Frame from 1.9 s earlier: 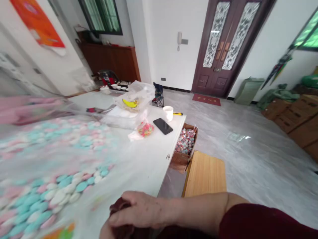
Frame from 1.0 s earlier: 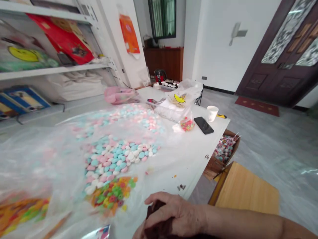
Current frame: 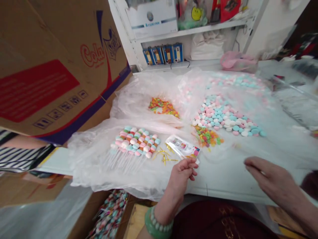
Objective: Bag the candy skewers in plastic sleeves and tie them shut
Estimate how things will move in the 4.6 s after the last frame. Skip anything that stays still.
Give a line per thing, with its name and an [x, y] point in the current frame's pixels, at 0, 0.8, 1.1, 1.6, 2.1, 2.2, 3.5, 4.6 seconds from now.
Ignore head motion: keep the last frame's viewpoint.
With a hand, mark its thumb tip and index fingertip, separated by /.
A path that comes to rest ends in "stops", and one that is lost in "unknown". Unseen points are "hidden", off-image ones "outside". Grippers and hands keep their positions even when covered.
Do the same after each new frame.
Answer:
printed clear plastic sleeve: [183, 147] [189, 148] [173, 163] [127, 177] [126, 181] [132, 179] [150, 152] [150, 157]
pink and white candy skewer: hidden hidden hidden [143, 148] [145, 150] [144, 148] [167, 161] [169, 162]
left hand: [194, 171]/[196, 164] [183, 165]/[183, 160] [168, 162]/[172, 157] [124, 173]/[125, 173] [123, 171]/[123, 176] [126, 169]/[126, 176] [142, 152]/[144, 151] [144, 152]/[145, 150]
right hand: [237, 163]/[230, 160] [191, 148]/[192, 150] [171, 161]/[172, 163] [140, 167]/[141, 165] [144, 164]/[147, 164] [148, 168]/[151, 168] [187, 176]/[188, 182] [193, 169]/[191, 175]

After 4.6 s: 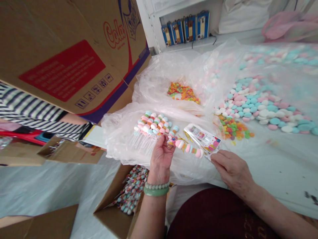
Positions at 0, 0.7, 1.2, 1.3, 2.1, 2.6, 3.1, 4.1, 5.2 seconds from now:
printed clear plastic sleeve: [169, 141] [170, 141] [172, 140] [172, 140] [170, 138] [173, 138] [176, 138] [177, 137] [183, 140]
pink and white candy skewer: [189, 148] [190, 147] [192, 146] [192, 145] [193, 142] [194, 144] stops
left hand: [163, 136]/[165, 134] [163, 139]/[165, 138] [164, 140]/[166, 136] [164, 140]/[166, 136] [163, 139]/[164, 136] [165, 138]/[167, 135] [169, 137]/[172, 135] [174, 135]/[178, 134] [184, 139]/[184, 137]
right hand: [215, 160]/[211, 164] [213, 160]/[210, 163] [215, 158]/[211, 161] [214, 158]/[212, 161] [216, 156]/[212, 158] [217, 157]/[214, 158] [217, 157]/[213, 159] [211, 162]/[211, 166] [208, 164]/[209, 168]

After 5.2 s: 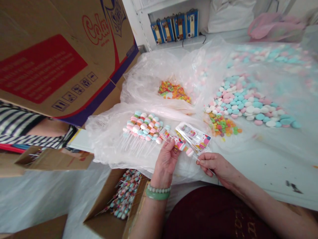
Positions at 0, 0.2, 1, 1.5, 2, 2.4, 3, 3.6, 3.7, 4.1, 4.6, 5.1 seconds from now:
printed clear plastic sleeve: [174, 140] [178, 142] [182, 139] [185, 141] [182, 144] [177, 145] [179, 145] [181, 145] [182, 146] [180, 146] [183, 144] [185, 143]
left hand: [175, 139]/[175, 137] [180, 140]/[180, 138] [183, 137]/[185, 139] [187, 140]/[189, 142] [176, 138]/[179, 137] [173, 138]/[175, 141] [176, 137]/[176, 140] [180, 139]/[179, 142] [181, 139]/[181, 142] [176, 140]/[176, 139] [177, 137]/[180, 136] [186, 139]/[186, 137]
right hand: [198, 163]/[199, 167] [198, 164]/[197, 165] [198, 160]/[200, 167] [199, 158]/[199, 162] [201, 158]/[201, 160] [200, 160]/[200, 163] [200, 160]/[201, 166] [201, 159]/[202, 164] [201, 160]/[202, 165] [201, 160]/[202, 165] [201, 159]/[202, 164] [201, 161]/[202, 166]

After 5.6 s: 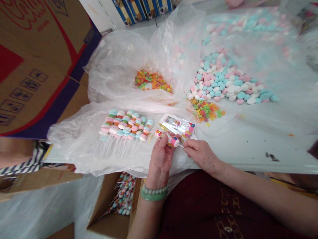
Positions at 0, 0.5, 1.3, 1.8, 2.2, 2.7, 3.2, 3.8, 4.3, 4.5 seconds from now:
printed clear plastic sleeve: [168, 139] [166, 135] [169, 133] [162, 137] [167, 133] [156, 129] [137, 135] [166, 129] [179, 140] [185, 186]
pink and white candy skewer: [167, 138] [163, 134] [164, 131] [160, 136] [166, 132] [156, 127] [136, 135] [166, 128] [179, 140] [185, 186]
gold twist tie: hidden hidden hidden hidden hidden hidden hidden [162, 140] [169, 149] [172, 171]
left hand: [168, 133]/[169, 133] [165, 133]/[170, 133] [180, 137]/[182, 134] [175, 134]/[177, 136] [181, 145]/[185, 145] [157, 146]/[158, 151] [141, 147]/[144, 149] [165, 142]/[167, 149] [172, 150]/[173, 156] [177, 169]/[169, 169]
right hand: [185, 149]/[186, 154] [186, 148]/[186, 152] [187, 143]/[180, 147] [177, 147]/[174, 147] [182, 149]/[182, 150] [149, 138]/[155, 135] [170, 137]/[171, 142] [170, 142]/[161, 143] [168, 158]/[164, 151] [175, 173]/[178, 173]

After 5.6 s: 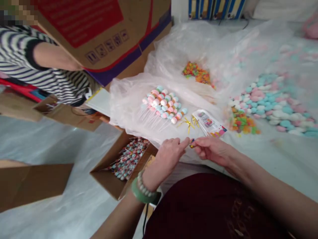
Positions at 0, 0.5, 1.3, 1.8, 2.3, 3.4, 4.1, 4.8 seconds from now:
printed clear plastic sleeve: [189, 144] [169, 143] [183, 146] [166, 160] hidden hidden hidden hidden
pink and white candy skewer: hidden [168, 146] [166, 155] [165, 160] hidden hidden hidden hidden
gold twist tie: [191, 145] [170, 136] [172, 150] [173, 159] hidden hidden hidden hidden
printed clear plastic sleeve: [210, 123] [210, 123] [210, 123] [210, 123] [207, 123] [187, 136] [155, 135] [172, 120]
blue-tipped candy skewer: [179, 116] [179, 116] [179, 116] [179, 116] [179, 116] [179, 116] [182, 115] [199, 122]
left hand: [186, 150]/[193, 142] [176, 148]/[174, 141] [177, 153]/[183, 146] [158, 162]/[163, 157] [141, 141]/[137, 138] [187, 131]/[188, 133] [155, 133]/[154, 133] [167, 118]/[171, 119]
right hand: [193, 145]/[194, 149] [186, 139]/[184, 142] [186, 149]/[186, 148] [177, 159]/[174, 160] [217, 123]/[215, 123] [215, 127]/[214, 126] [173, 129]/[175, 132] [215, 135]/[213, 136]

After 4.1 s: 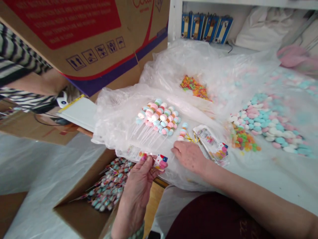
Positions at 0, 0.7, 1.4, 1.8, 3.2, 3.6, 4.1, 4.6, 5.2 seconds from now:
printed clear plastic sleeve: [155, 160] [176, 141] [191, 143] [189, 143] [191, 142] [187, 142] [188, 142] [193, 142] [193, 142]
blue-tipped candy skewer: [183, 132] [205, 142] [202, 154] [199, 151] [199, 151] [197, 153] [197, 154] stops
left hand: [155, 157]/[153, 156] [168, 137]/[174, 139] [187, 134]/[186, 136] [187, 137]/[187, 141] [196, 142]/[194, 144] [190, 140]/[189, 141] [189, 141]/[189, 139] [195, 142]/[192, 142] [192, 140]/[193, 138]
right hand: [173, 148]/[175, 152] [226, 158]/[224, 160] [228, 165]/[222, 167] [220, 163]/[218, 168] [213, 162]/[214, 167] [216, 165]/[210, 168] [212, 168]/[212, 172] [214, 170]/[211, 171] [216, 173]/[212, 173]

